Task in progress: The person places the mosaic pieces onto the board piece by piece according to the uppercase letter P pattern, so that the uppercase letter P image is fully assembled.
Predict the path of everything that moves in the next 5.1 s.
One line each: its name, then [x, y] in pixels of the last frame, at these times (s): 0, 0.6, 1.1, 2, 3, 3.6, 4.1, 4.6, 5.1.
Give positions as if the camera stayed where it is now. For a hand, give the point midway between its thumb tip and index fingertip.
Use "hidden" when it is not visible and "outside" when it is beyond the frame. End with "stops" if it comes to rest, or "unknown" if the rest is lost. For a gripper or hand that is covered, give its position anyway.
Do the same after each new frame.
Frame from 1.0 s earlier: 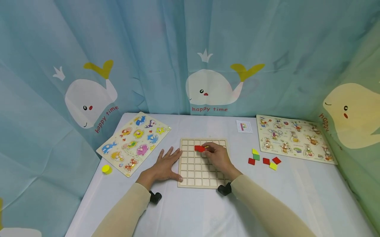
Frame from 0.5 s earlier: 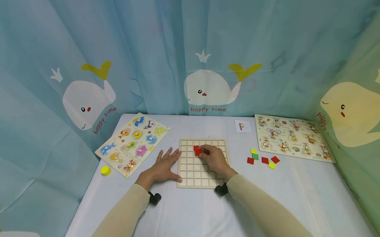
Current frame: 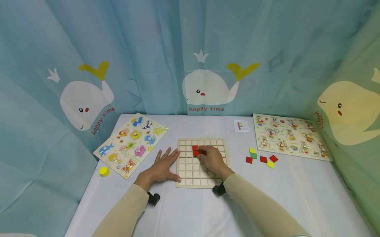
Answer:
red square mosaic tile: [249, 160] [249, 160] [249, 160] hidden [247, 159] [242, 160] [241, 160] [241, 160] [237, 153]
right hand: [204, 153] [203, 153] [205, 151] [234, 145] [256, 160] [253, 161] [252, 162] [250, 160] [247, 154]

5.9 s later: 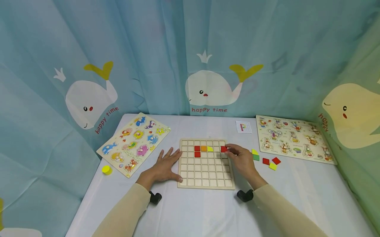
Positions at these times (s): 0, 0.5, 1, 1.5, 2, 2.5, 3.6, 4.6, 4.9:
red square mosaic tile: [224, 149] [212, 152] [202, 155] [198, 160] stops
right hand: [233, 149] [221, 151] [211, 156] [206, 160] [206, 161] [205, 161] [224, 148] [274, 152] [287, 156]

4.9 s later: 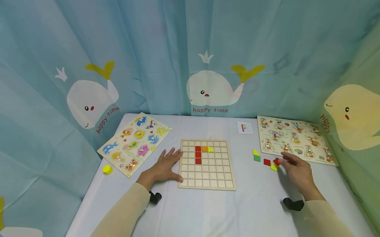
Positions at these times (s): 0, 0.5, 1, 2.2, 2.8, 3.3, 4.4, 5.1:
red square mosaic tile: [277, 162] [276, 162] [276, 162] [273, 155] [259, 150] [246, 148] [212, 157] [200, 166]
right hand: [289, 157] [291, 163] [287, 164] [282, 156] [269, 151] [255, 149] [222, 157] [209, 167]

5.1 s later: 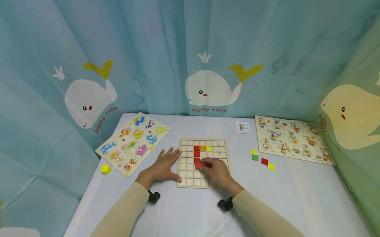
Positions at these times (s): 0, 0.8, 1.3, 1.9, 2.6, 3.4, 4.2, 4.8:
red square mosaic tile: [265, 161] [265, 161] [265, 161] [265, 161] [264, 162] [263, 163] [260, 156] [249, 150]
right hand: [208, 167] [206, 168] [206, 166] [217, 157] [264, 153] [272, 164] [269, 156] [258, 151]

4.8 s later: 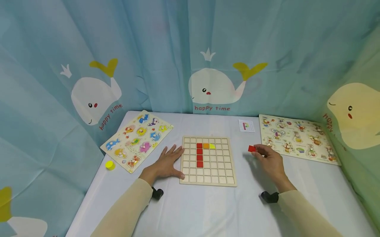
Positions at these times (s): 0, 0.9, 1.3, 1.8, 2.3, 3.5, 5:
red square mosaic tile: [252, 149] [221, 153] [210, 159] [202, 168] [200, 172] stops
right hand: [261, 149] [230, 154] [219, 160] [210, 170] [209, 173] [209, 170] [239, 151]

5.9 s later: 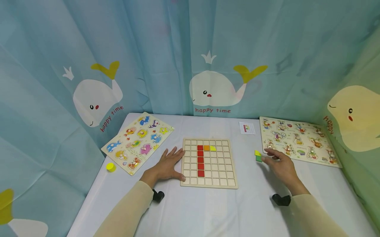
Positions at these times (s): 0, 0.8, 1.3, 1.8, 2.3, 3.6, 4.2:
green square mosaic tile: [258, 159] [258, 160] [257, 161] [256, 161] [254, 157] [224, 151] [209, 158]
right hand: [270, 154] [268, 161] [267, 163] [265, 163] [263, 158] [233, 152] [219, 158]

